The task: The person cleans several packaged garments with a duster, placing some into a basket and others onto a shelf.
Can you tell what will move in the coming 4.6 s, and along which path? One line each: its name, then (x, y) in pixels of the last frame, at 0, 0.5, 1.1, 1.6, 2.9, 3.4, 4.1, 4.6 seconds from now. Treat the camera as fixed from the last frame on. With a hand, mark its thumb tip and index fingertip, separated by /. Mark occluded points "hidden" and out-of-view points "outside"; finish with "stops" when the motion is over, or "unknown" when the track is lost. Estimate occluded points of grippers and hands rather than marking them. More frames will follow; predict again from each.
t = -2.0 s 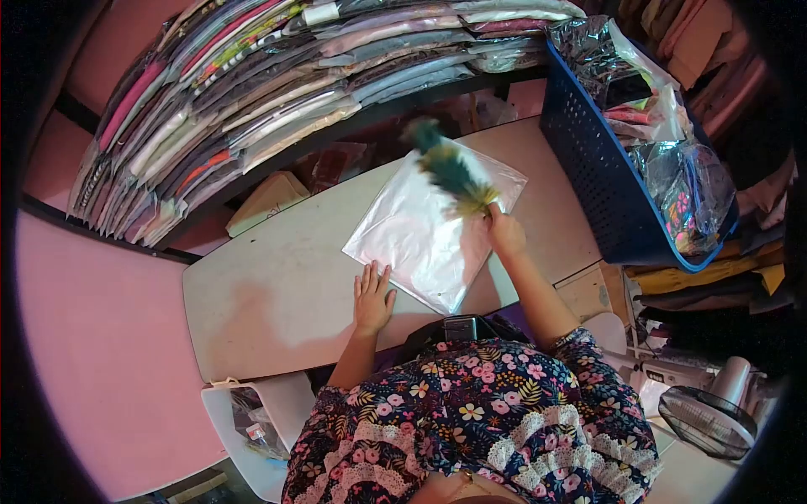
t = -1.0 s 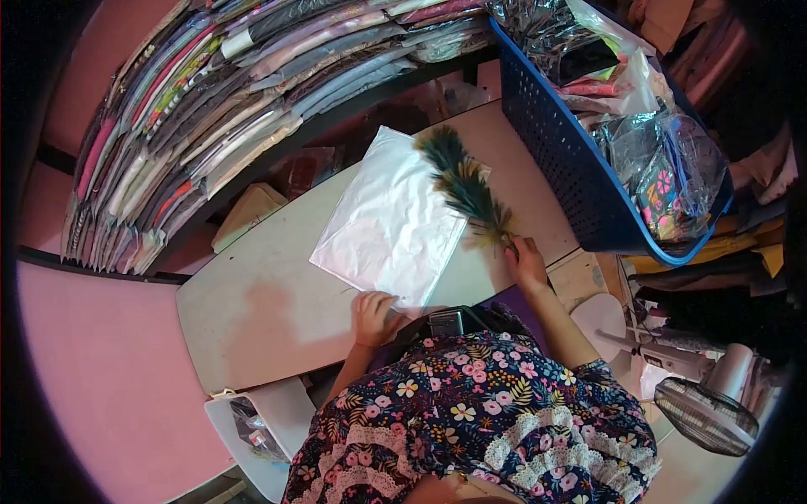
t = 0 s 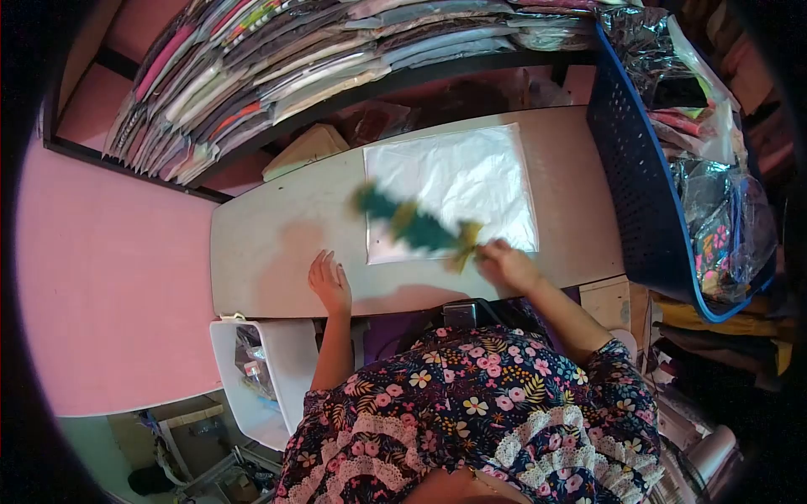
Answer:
green and yellow feather duster: (420, 228) (411, 213) (525, 195) (554, 173) (571, 199) stops
packaged pale yellow garment: (449, 193) (449, 193) (442, 194) (382, 144) (231, 233) (150, 34) (169, 36) (170, 38)
left hand: (340, 266)/(332, 253) (408, 271)/(410, 251) (448, 262)/(453, 255) (312, 207)/(317, 176) (191, 285)/(188, 247) (93, 111)/(91, 96) (140, 81)/(135, 77) (142, 84)/(140, 82)
right hand: (490, 259)/(482, 247) (477, 230)/(476, 222) (557, 265)/(561, 250) (555, 237)/(565, 217) (231, 211)/(229, 196) (140, 1)/outside (167, 26)/(165, 16) (174, 34)/(169, 31)

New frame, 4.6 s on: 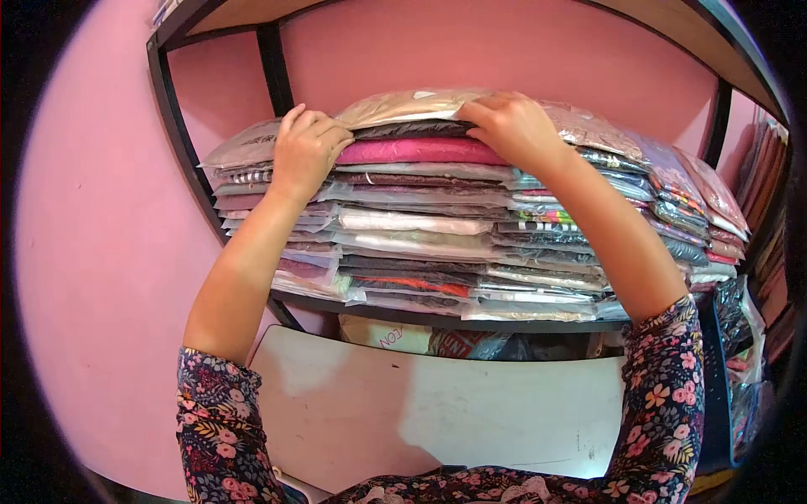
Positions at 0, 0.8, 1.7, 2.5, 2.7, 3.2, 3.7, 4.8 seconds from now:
green and yellow feather duster: (652, 408) (652, 408) (652, 408) (652, 408) (652, 408) (652, 408) (652, 408) (504, 420)
packaged pale yellow garment: (410, 108) (444, 101) (444, 101) (444, 101) (444, 101) (444, 101) hidden hidden
packaged pink patterned garment: (751, 360) (751, 360) (751, 360) (754, 349) (765, 350) (773, 331) (490, 387) (490, 387)
left hand: (347, 140)/(344, 134) (390, 456)/(397, 434) (526, 465)/(488, 445) (519, 461)/(489, 444) (520, 461)/(489, 443) (525, 465)/(491, 447) (403, 463)/(393, 453) (394, 444)/(379, 426)
right hand: (472, 127)/(470, 116) (549, 484)/(551, 474) (754, 395)/(757, 386) (763, 350)/(765, 346) unknown

